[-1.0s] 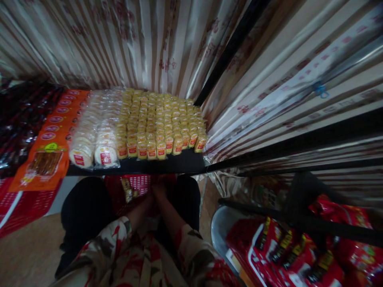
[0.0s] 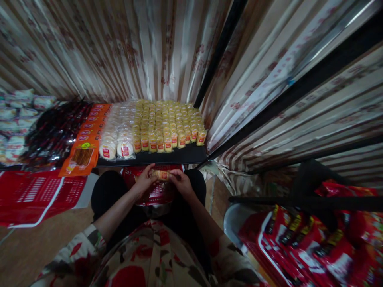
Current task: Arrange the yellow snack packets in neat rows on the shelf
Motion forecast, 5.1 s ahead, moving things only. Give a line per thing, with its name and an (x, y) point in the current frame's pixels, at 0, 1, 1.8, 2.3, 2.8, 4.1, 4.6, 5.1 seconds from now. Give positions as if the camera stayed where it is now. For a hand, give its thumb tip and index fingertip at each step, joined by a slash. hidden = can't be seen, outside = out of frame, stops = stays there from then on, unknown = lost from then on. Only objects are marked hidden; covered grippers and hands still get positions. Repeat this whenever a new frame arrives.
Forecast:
yellow snack packet with red label: (161, 175) (194, 137) stops
left hand: (160, 177)/(156, 165) (193, 140)/(194, 132) (195, 136)/(197, 131) (196, 144)/(197, 138) (195, 149)/(195, 144) unknown
right hand: (169, 176)/(169, 174) (196, 155)/(195, 145) (198, 151)/(199, 141) stops

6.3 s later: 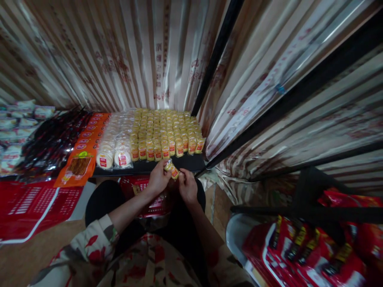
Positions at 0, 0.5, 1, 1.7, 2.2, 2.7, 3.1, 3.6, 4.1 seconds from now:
yellow snack packet with red label: (171, 168) (187, 153) (186, 147) stops
left hand: (169, 171)/(169, 161) (186, 157)/(187, 148) (186, 149)/(186, 142) (187, 147)/(190, 141) (185, 149)/(187, 141) (181, 161)/(184, 152) (180, 161)/(180, 149) (180, 163)/(179, 150) (179, 165)/(182, 155)
right hand: (182, 173)/(179, 171) (189, 167)/(191, 157) (189, 161)/(187, 152) (191, 157)/(191, 150) (189, 159)/(187, 152) stops

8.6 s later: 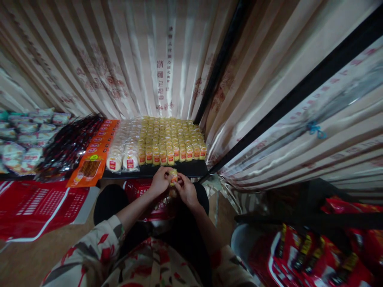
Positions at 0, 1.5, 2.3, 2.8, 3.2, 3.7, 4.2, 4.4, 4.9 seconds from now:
yellow snack packet with red label: (172, 176) (180, 157) stops
left hand: (171, 175)/(173, 171) (170, 166)/(176, 158) (170, 166)/(175, 158) (169, 167)/(175, 159) (169, 167)/(175, 159) (170, 167)/(175, 158) (169, 174)/(175, 169) (166, 181)/(172, 176) (168, 186)/(174, 185)
right hand: (176, 182)/(176, 175) (178, 162)/(184, 157) (177, 160)/(180, 157) (178, 158)/(180, 156) (178, 157)/(181, 156) (178, 159)/(179, 158) (183, 163)/(182, 156) (187, 165)/(187, 156) (188, 165)/(188, 155)

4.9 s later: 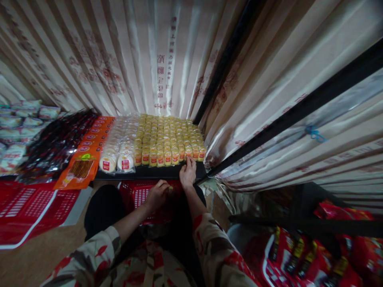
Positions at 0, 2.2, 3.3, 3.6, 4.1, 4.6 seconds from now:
yellow snack packet with red label: hidden hidden (148, 197) (145, 192) (152, 194) (176, 171)
left hand: (165, 188)/(171, 188) (147, 190)/(147, 191) (146, 195)/(145, 190) (143, 193)/(140, 191) (152, 198)/(152, 188) (175, 177)/(175, 174)
right hand: (186, 167)/(186, 157) (151, 201)/(149, 199) (150, 194)/(150, 191) (150, 191)/(153, 184) (154, 191)/(153, 185) (179, 175)/(181, 169)

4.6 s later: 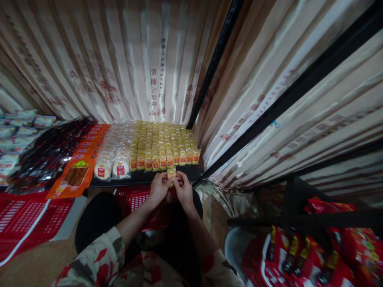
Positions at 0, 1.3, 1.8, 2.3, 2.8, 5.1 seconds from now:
yellow snack packet with red label: (171, 175) (178, 162) stops
left hand: (170, 180)/(170, 177) (175, 177)/(179, 166) (174, 174)/(176, 165) (174, 175)/(175, 166) (172, 172)/(172, 164) (149, 204)/(154, 201)
right hand: (174, 178)/(176, 172) (180, 167)/(179, 165) (180, 168)/(179, 164) (180, 167)/(178, 163) (180, 170)/(176, 164) (153, 201)/(153, 205)

